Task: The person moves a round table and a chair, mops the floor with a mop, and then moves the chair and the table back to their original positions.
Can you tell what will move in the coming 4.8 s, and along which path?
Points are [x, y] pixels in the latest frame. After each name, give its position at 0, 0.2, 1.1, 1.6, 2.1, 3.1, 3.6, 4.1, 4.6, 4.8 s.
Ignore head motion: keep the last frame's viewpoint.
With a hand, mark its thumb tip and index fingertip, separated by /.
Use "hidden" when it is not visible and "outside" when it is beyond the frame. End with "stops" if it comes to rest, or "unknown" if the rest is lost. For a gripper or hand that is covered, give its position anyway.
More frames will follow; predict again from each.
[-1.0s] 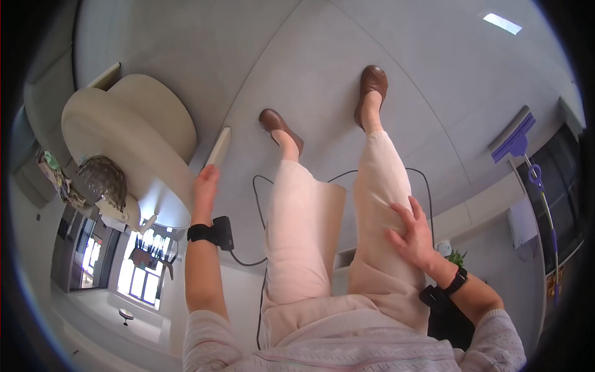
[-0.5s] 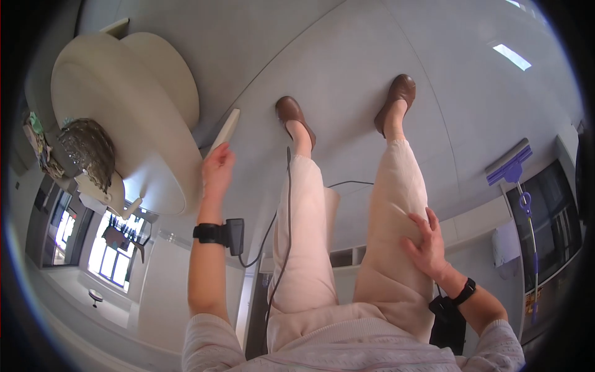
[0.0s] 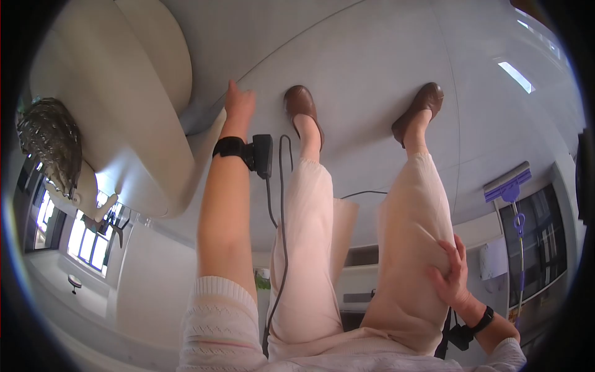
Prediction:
left hand: [249, 92]/[231, 82] [243, 86]/[228, 78] [213, 71]/[191, 66] [248, 63]/[234, 48] [304, 53]/[299, 37] unknown
right hand: [434, 271]/[444, 244] [443, 268]/[452, 241] [467, 246]/[482, 217] [463, 256]/[478, 220] [454, 260]/[466, 230] [412, 200]/[409, 188] [385, 235]/[384, 219] outside outside outside

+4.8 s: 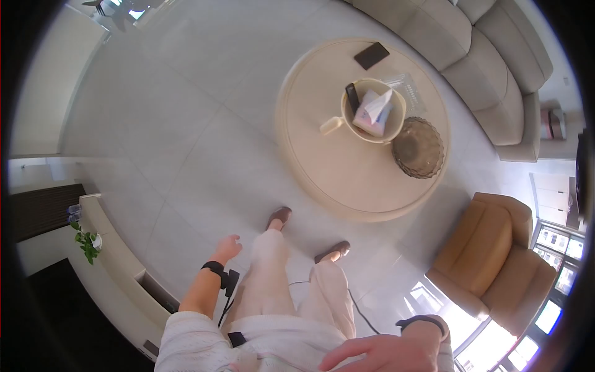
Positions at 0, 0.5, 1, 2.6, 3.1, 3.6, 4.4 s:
left hand: [238, 247]/[237, 239] [216, 230]/[216, 225] [216, 252]/[217, 246] unknown
right hand: outside outside [322, 362]/[321, 364] unknown

